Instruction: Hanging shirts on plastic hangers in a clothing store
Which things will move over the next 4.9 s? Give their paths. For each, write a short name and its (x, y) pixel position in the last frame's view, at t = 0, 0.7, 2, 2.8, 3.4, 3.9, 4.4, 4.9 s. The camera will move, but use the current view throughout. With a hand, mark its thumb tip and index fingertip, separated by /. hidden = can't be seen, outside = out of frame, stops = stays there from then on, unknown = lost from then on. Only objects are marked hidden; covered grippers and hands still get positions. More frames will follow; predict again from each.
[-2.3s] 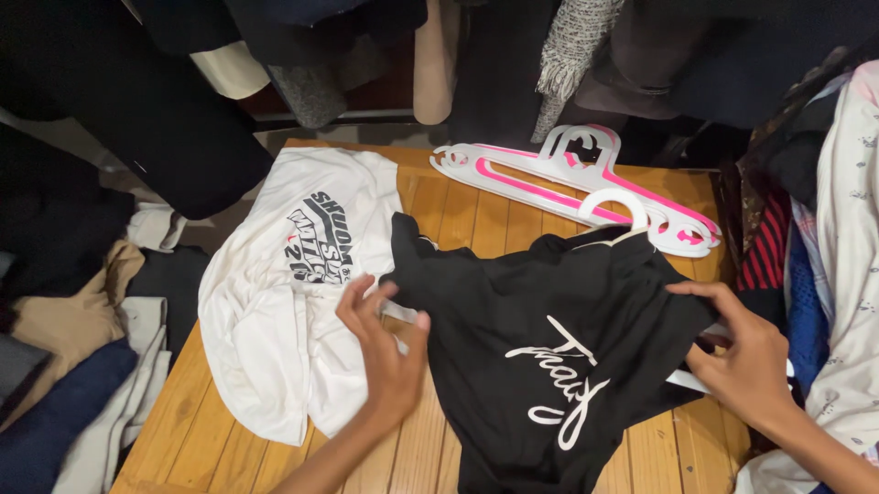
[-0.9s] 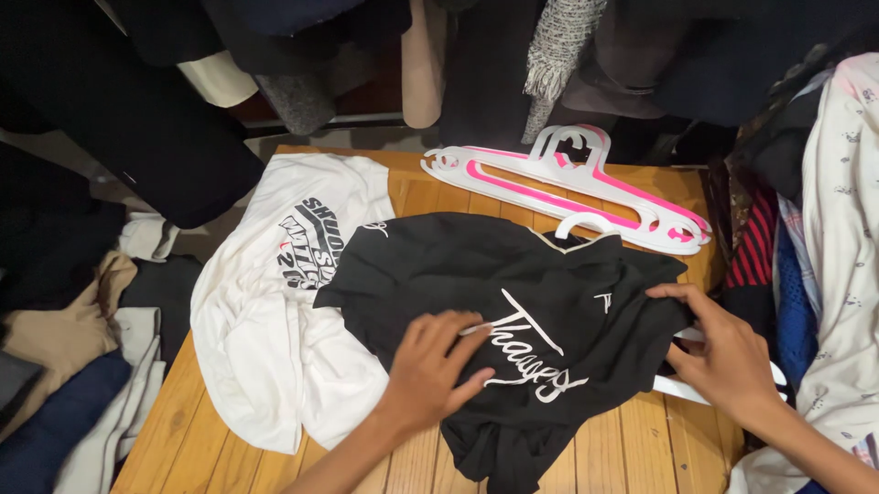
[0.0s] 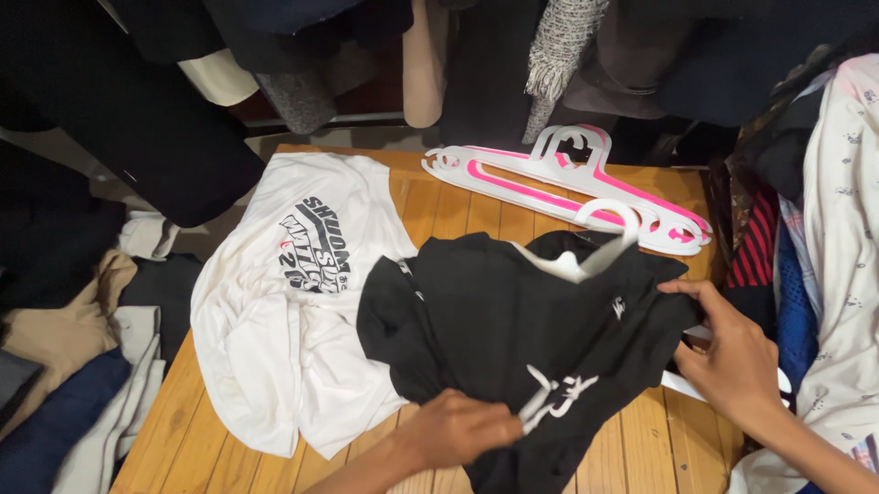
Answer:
black T-shirt with white lettering: (529, 343) (547, 372) (541, 350) (551, 368) (555, 376) (560, 362) (552, 359) (546, 364)
white plastic hanger: (563, 274) (547, 296) (594, 277) (577, 289) (529, 316) (480, 294) (472, 280) (477, 295)
left hand: (498, 416)/(519, 423) (481, 344)/(490, 324) (413, 272)/(396, 288) (470, 291)/(440, 280) (455, 336)/(455, 310) (412, 324)/(413, 302) (410, 316)/(410, 298) (413, 327)/(412, 303)
right hand: (684, 343)/(664, 294) (682, 339)/(659, 297) (675, 317)/(695, 277) (669, 327)/(684, 282) (682, 322)/(684, 305) (762, 294)/(786, 274) (746, 321)/(721, 281) (679, 306)/(694, 309)

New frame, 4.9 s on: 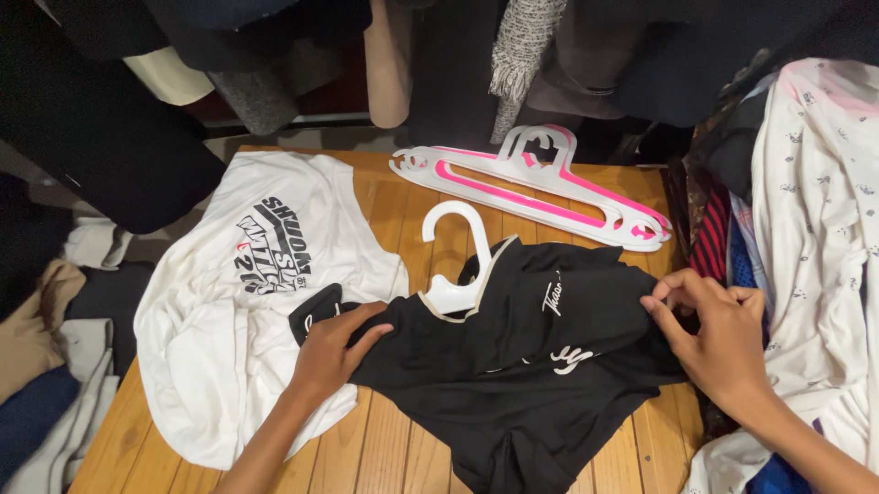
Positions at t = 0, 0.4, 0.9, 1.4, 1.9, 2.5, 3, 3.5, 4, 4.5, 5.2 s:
black T-shirt with white lettering: (519, 364) (525, 357) (518, 356) (513, 371) (509, 383) (530, 353) (535, 324) (516, 334) (532, 329) (545, 317) (539, 329)
white plastic hanger: (450, 296) (451, 290) (457, 300) (461, 295) (475, 285) (464, 274) (448, 254) (461, 261) (476, 256) (451, 254) (451, 265)
left hand: (386, 331)/(384, 307) (388, 324)/(384, 300) (391, 328)/(388, 304) (389, 326)/(388, 303) (390, 316)/(389, 297) (380, 316)/(370, 303) (363, 303)/(353, 295) (376, 307)/(366, 293) (383, 297)/(378, 280) (373, 295)/(363, 287) (370, 298)/(359, 288)
right hand: (645, 302)/(659, 304) (676, 306)/(680, 312) (623, 336)/(637, 316) (660, 353)/(643, 339) (640, 434)/(661, 436) (684, 275)/(688, 237) (805, 186)/(801, 205) (560, 258)/(561, 228) (618, 235)/(613, 238) (654, 198)/(649, 173) (718, 149)/(696, 185)

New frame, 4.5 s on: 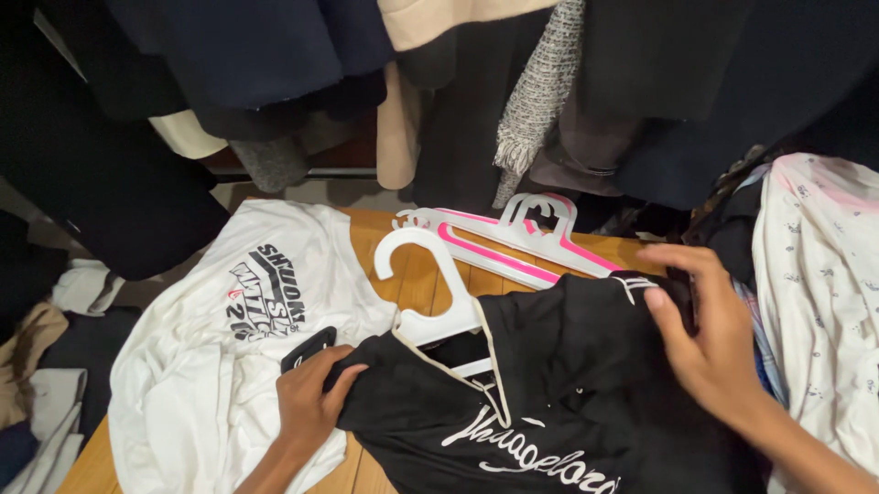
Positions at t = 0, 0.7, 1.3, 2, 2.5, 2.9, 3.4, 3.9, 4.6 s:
black T-shirt with white lettering: (543, 405) (536, 412) (551, 406) (544, 423) (540, 428) (541, 476) outside outside outside
white plastic hanger: (446, 324) (446, 335) (451, 316) (467, 327) (447, 331) (467, 364) (560, 395) (559, 377) (552, 385)
left hand: (362, 364)/(353, 355) (359, 366)/(349, 356) (353, 360)/(343, 354) (365, 364)/(358, 355) (355, 368)/(344, 360) (343, 396)/(329, 389) (350, 452)/(337, 436) (330, 465)/(330, 410) (363, 418)/(379, 431)
right hand: (656, 290)/(650, 263) (717, 242)/(696, 275) (717, 236)/(717, 277) (647, 297)/(636, 293) (676, 294)/(657, 297) (767, 306)/(758, 334) (663, 389)/(669, 367) (672, 367)/(676, 348) (717, 387)/(784, 350)

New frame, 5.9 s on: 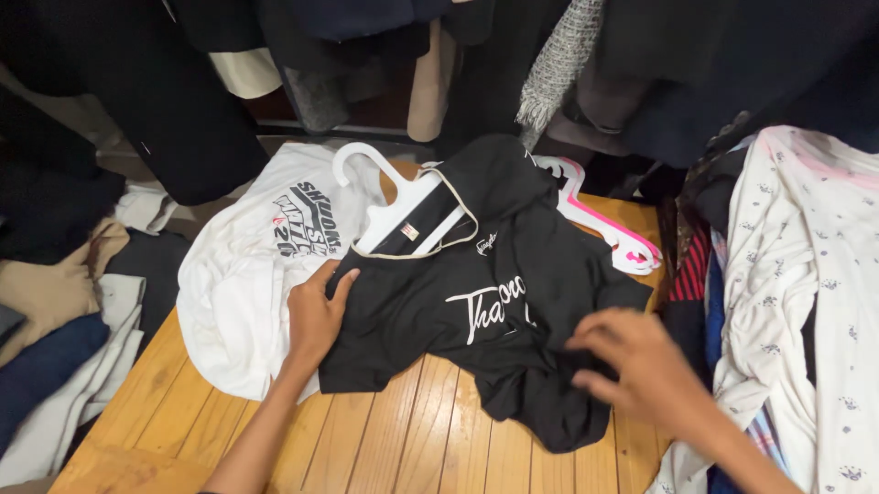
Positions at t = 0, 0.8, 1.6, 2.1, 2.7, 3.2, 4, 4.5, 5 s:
black T-shirt with white lettering: (494, 291) (495, 296) (504, 355) (516, 347) (511, 349) (514, 363) (531, 356) (478, 282) (499, 296)
white plastic hanger: (409, 209) (382, 212) (432, 274) (440, 269) (464, 280) (476, 288) (452, 292) (341, 183) (358, 189)
left hand: (352, 272)/(345, 266) (327, 264)/(317, 262) (346, 295)/(346, 281) (352, 299)/(349, 290) (370, 314)/(368, 300) (374, 303)/(389, 295) (372, 309)/(370, 302) (312, 268)/(311, 274) (308, 260)/(302, 266)
right hand: (577, 374)/(574, 342) (676, 337)/(650, 341) (624, 270)/(611, 256) (674, 261)/(660, 255) (612, 289)/(623, 251) (603, 319)/(598, 314) (730, 257)/(720, 261) (610, 308)/(610, 292) (753, 292)/(726, 282)

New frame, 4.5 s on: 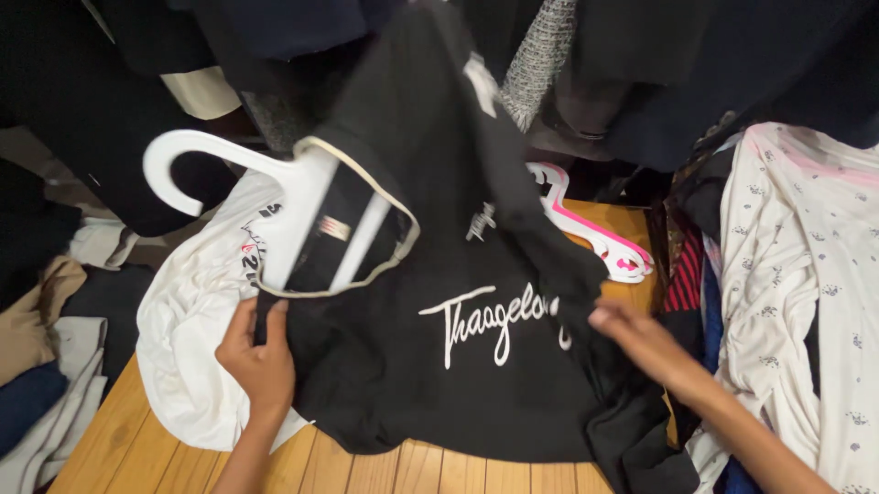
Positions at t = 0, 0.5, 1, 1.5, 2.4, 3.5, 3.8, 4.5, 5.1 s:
black T-shirt with white lettering: (460, 302) (481, 319) (472, 329) (441, 321) (560, 394) outside outside (841, 230) outside
white plastic hanger: (305, 206) (324, 212) (323, 226) (332, 215) (485, 310) outside outside outside outside
left hand: (278, 301)/(277, 308) (273, 293)/(268, 300) (276, 292)/(257, 292) (279, 293)/(270, 292) (347, 382)/(332, 354) outside/(876, 303) outside (809, 167)/(796, 129) outside
right hand: (600, 319)/(599, 300) (749, 300)/(720, 289) (644, 350)/(654, 280) (550, 462)/(512, 377) (759, 419)/(750, 351) unknown

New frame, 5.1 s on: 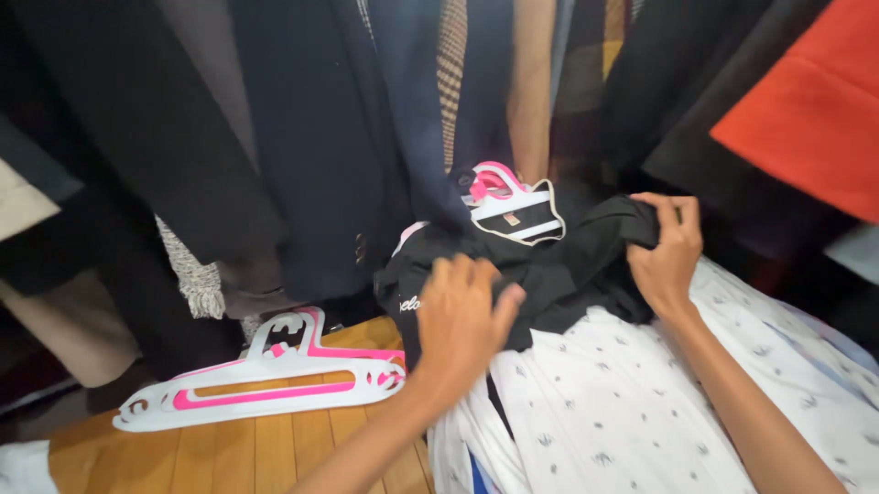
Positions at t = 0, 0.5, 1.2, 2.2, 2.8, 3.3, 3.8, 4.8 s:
black T-shirt with white lettering: (536, 274) (626, 385) (669, 408) (675, 445) (678, 457) (640, 427) (588, 379) (562, 349)
left hand: (523, 301)/(497, 289) (581, 406)/(632, 414) (574, 475)/(612, 465) outside (534, 451)/(514, 479) (466, 421)/(447, 369) (434, 331)/(430, 310) (444, 267)/(437, 243)
right hand: (640, 239)/(637, 204) (807, 434)/(770, 388) outside outside (864, 398)/(848, 380) (733, 341)/(735, 324) (615, 256)/(599, 239) (581, 261)/(575, 232)

